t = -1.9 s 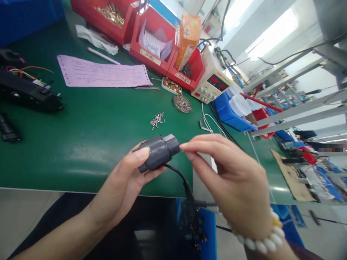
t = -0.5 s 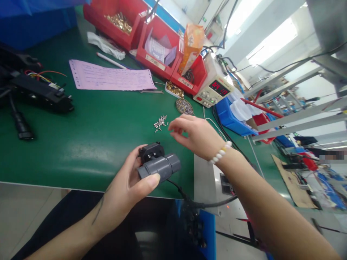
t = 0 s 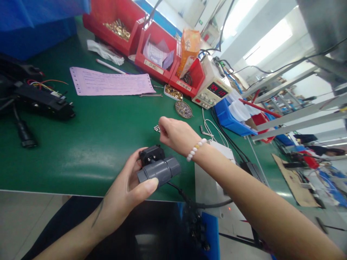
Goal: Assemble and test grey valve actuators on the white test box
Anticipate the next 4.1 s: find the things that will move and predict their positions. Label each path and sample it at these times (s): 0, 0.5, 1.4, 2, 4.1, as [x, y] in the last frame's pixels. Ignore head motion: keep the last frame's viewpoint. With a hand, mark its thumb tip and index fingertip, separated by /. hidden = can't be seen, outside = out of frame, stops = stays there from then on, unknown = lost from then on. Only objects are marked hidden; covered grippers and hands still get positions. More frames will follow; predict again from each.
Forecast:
grey valve actuator with black housing: [157, 168] [176, 166] [198, 172] [188, 182] [190, 210]
left hand: [158, 173]/[151, 149] [163, 154]/[179, 159] [183, 157]/[204, 164] [196, 196]/[174, 155] [178, 240]/[185, 177]
right hand: [164, 131]/[161, 130] [202, 179]/[189, 172] [203, 180]/[201, 183] [231, 153]/[230, 148] [197, 186]/[202, 164]

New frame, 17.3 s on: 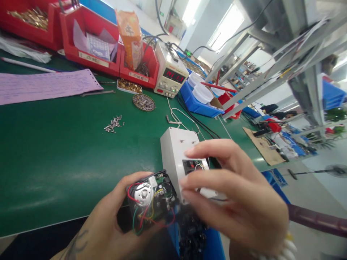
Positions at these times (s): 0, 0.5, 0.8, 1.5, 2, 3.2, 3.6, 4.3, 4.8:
grey valve actuator with black housing: [151, 202] [146, 207] [152, 202] [140, 194] [141, 190] [139, 182] stops
left hand: [157, 212]/[153, 179] [161, 211]/[155, 182] [159, 209]/[154, 180] [132, 169]/[145, 172] [128, 173]/[142, 173] [134, 166]/[142, 166] [134, 165]/[145, 165] stops
right hand: [186, 175]/[183, 179] [164, 200]/[158, 197] [170, 179]/[164, 181] [193, 129]/[193, 124] [179, 136]/[179, 137] [179, 130]/[179, 137] [182, 126]/[179, 136] stops

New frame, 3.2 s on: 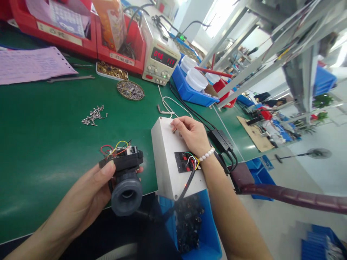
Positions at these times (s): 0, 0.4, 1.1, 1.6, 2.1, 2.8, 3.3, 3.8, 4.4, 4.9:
grey valve actuator with black housing: [124, 179] [125, 179] [125, 182] [124, 181] [125, 182] [123, 178] [126, 188] [129, 199] [133, 193] [134, 196]
left hand: [115, 162]/[129, 161] [116, 161]/[132, 160] [114, 161]/[133, 159] [116, 161]/[133, 160] [116, 158]/[137, 159] [112, 155]/[135, 158] unknown
right hand: [171, 118]/[171, 127] [173, 113]/[171, 126] [172, 115]/[171, 125] [171, 114]/[170, 125] [172, 114]/[170, 125] [173, 116]/[171, 125] [175, 116]/[173, 131] [178, 112]/[174, 132] [171, 122]/[173, 127] [168, 127]/[170, 126]

